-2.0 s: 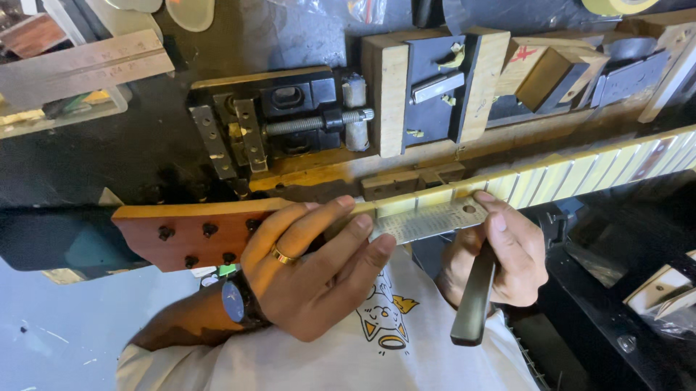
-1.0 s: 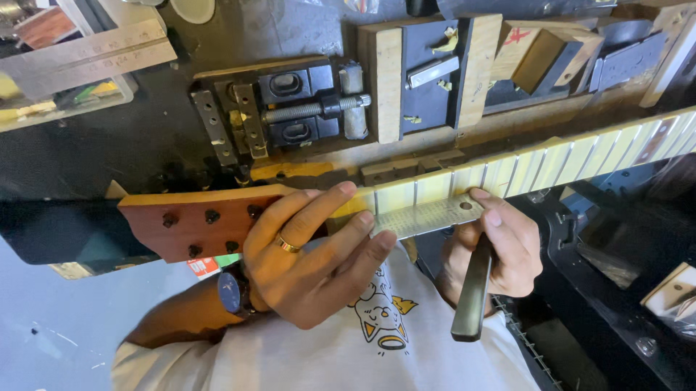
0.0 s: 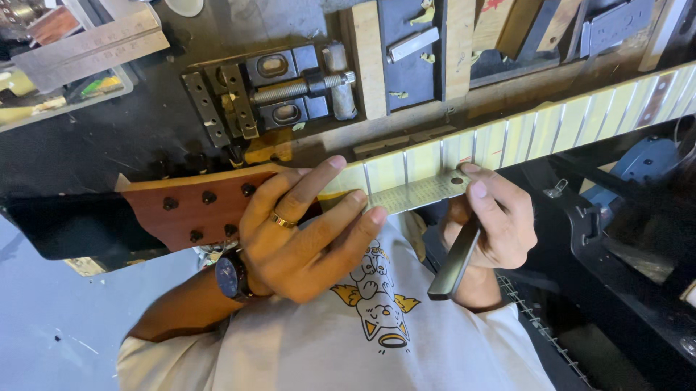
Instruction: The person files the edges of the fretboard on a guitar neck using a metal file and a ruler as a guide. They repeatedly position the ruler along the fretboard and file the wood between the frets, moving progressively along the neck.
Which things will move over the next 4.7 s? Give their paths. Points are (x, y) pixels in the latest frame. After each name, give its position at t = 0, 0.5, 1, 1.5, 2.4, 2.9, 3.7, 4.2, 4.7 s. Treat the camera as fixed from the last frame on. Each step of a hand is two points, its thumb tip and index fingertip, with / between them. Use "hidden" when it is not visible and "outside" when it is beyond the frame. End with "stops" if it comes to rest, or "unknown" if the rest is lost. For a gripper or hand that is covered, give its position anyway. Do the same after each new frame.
small steel ruler with a hole: (415, 193) (417, 199) (416, 201) (416, 204) (385, 240) hidden hidden hidden hidden
metal fret file with red handle: (457, 256) (454, 260) (454, 261) (453, 262) (433, 207) (410, 201) (408, 190) (402, 159) (408, 190)
left hand: (377, 215)/(379, 215) (375, 227)/(379, 222) (369, 223)/(379, 221) (377, 231)/(383, 224) (386, 229)/(367, 234) (380, 232)/(364, 233) (380, 228)/(369, 226) (385, 222)/(371, 223) (386, 218)/(372, 223)
right hand: (471, 177)/(478, 184) (470, 186)/(474, 192) (462, 192)/(473, 194) (463, 194)/(473, 195) (429, 270)/(452, 230) (408, 265)/(417, 240) (409, 264)/(418, 233) (407, 246)/(415, 212) (410, 261)/(417, 230)

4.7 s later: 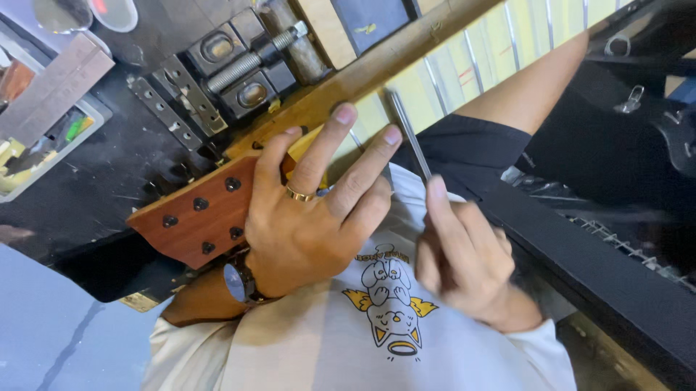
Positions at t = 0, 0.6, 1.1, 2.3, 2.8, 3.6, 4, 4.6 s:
small steel ruler with a hole: hidden (412, 177) (404, 108) (404, 93) (405, 94) (407, 101) (404, 101) (399, 89)
metal fret file with red handle: (411, 139) (642, 174) (584, 166) (520, 167) (520, 173) (523, 181) (519, 177) (494, 168)
left hand: (379, 171)/(372, 184) (357, 200)/(380, 195) (330, 125)/(347, 132) (355, 117)/(344, 124) (360, 120)/(335, 121) (365, 128)/(337, 127) (357, 125)/(340, 129) (349, 113)/(330, 115)
right hand: (439, 219)/(433, 180) (454, 158)/(479, 155) (492, 91)/(496, 86) (484, 77)/(491, 60) (477, 75)/(488, 58) (481, 84)/(485, 72) (484, 75)/(480, 65) (477, 63)/(475, 60)

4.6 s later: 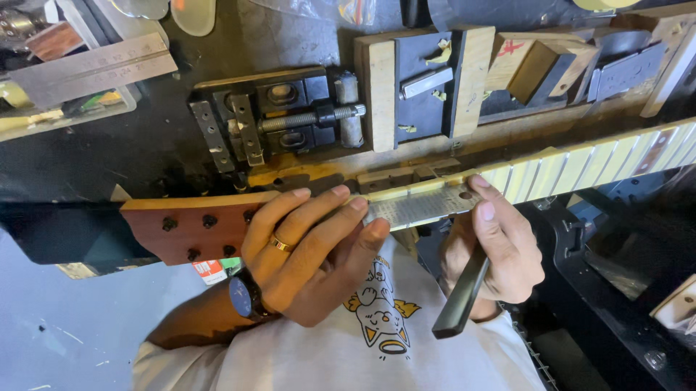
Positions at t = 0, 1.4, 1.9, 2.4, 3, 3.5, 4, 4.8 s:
small steel ruler with a hole: (421, 207) (417, 229) (416, 236) (416, 239) (419, 243) (418, 244) (419, 244) (455, 196)
metal fret file with red handle: (463, 289) (435, 300) (436, 304) (435, 303) (437, 305) (433, 304) (435, 308) (461, 266)
left hand: (382, 218)/(366, 211) (373, 250)/(382, 248) (379, 266)/(381, 258) (377, 267)/(381, 261) (376, 268)/(384, 265) (376, 264)/(382, 266) (379, 264)/(383, 269) (412, 213)/(416, 215)
right hand: (478, 206)/(479, 206) (455, 223)/(467, 227) (453, 228)/(466, 234) (451, 231)/(464, 234) (455, 233)/(467, 237) (454, 233)/(467, 239) (453, 236)/(466, 239) (493, 204)/(509, 192)

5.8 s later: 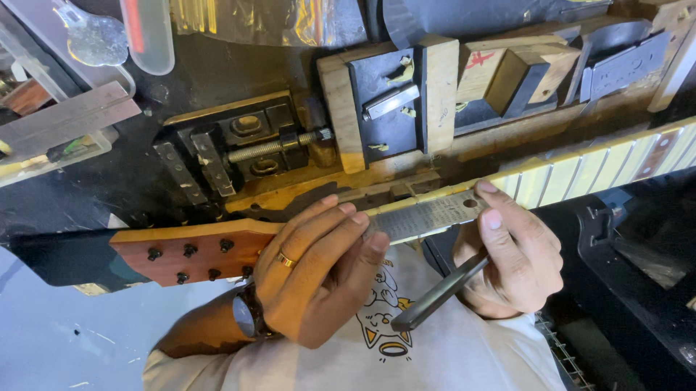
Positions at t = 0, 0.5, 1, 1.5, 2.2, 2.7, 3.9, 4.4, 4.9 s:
small steel ruler with a hole: (424, 218) (423, 219) (421, 225) (424, 231) (426, 245) (429, 247) (430, 256) (435, 263) hidden
metal fret file with red handle: (442, 291) (442, 294) (442, 300) (440, 300) (446, 311) (446, 315) (437, 312) (452, 316) (443, 244)
left hand: (382, 240)/(362, 227) (382, 241)/(368, 238) (384, 245)/(363, 239) (388, 252)/(373, 257) (382, 275)/(388, 268) (389, 277)/(392, 272) (393, 285)/(395, 281) (388, 298)/(399, 282) (400, 288)/(388, 282)
right hand: (478, 209)/(490, 214) (473, 212)/(487, 214) (468, 227)/(486, 216) (466, 236)/(485, 223) (467, 258)/(484, 236) (464, 256)/(482, 240) (462, 264)/(480, 245) (468, 254)/(485, 250) (438, 298)/(461, 268)

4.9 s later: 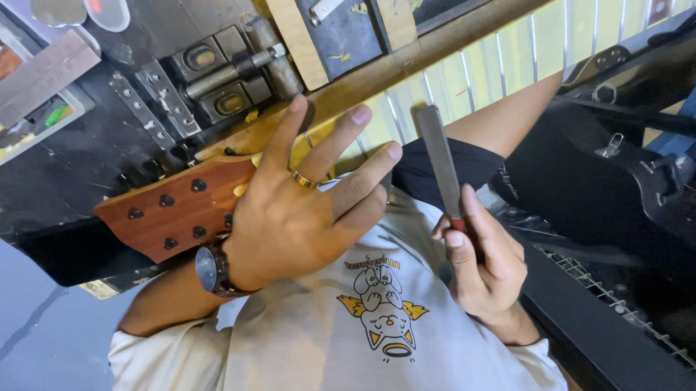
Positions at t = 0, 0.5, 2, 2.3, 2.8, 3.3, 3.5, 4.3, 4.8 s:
metal fret file with red handle: (443, 168) (420, 179) (420, 155) (422, 155) (442, 135) (422, 174) (403, 109) (395, 71) (454, 93)
left hand: (384, 192)/(374, 194) (377, 185)/(367, 193) (376, 178)/(363, 192) (377, 177)/(362, 191) (383, 180)/(371, 190) (377, 184)/(365, 191) (378, 178)/(369, 184) (378, 175)/(373, 177) (379, 177)/(369, 188)
right hand: (453, 232)/(469, 190) (433, 246)/(435, 219) (432, 231)/(436, 191) (433, 230)/(437, 191) (450, 210)/(466, 174) (433, 238)/(436, 205) (425, 208)/(428, 168) (424, 193)/(429, 143) (459, 189)/(471, 145)

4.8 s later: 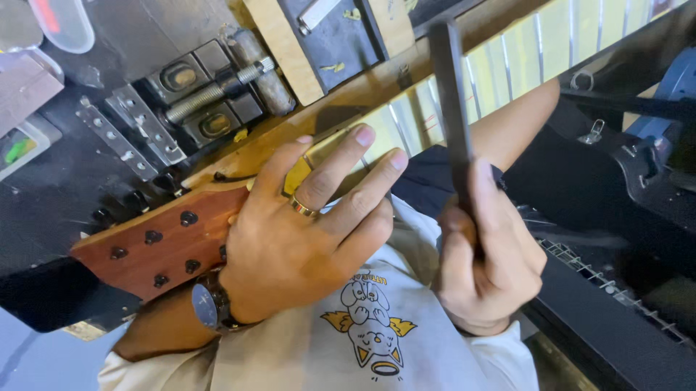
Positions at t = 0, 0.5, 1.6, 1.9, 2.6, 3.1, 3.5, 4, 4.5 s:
small steel ruler with a hole: hidden hidden (416, 219) (427, 180) (409, 101) (407, 112) stops
metal fret file with red handle: (454, 109) (423, 192) (611, 209) (641, 215) (501, 183) (498, 203) (488, 205) (483, 205) (479, 205)
left hand: (383, 205)/(372, 215) (387, 207)/(370, 221) (360, 228)/(381, 227) (351, 206)/(364, 206) (337, 125)/(346, 132) (349, 132)/(322, 120) (344, 131)/(330, 142) (344, 136)/(318, 119) (343, 133)/(320, 128)
right hand: (463, 206)/(475, 163) (443, 252)/(444, 224) (459, 209)/(481, 189) (484, 170)/(485, 150) (487, 98)/(494, 85) (489, 100)/(497, 84) (469, 110)/(494, 83) (464, 114)/(483, 85) (466, 107)/(488, 82)

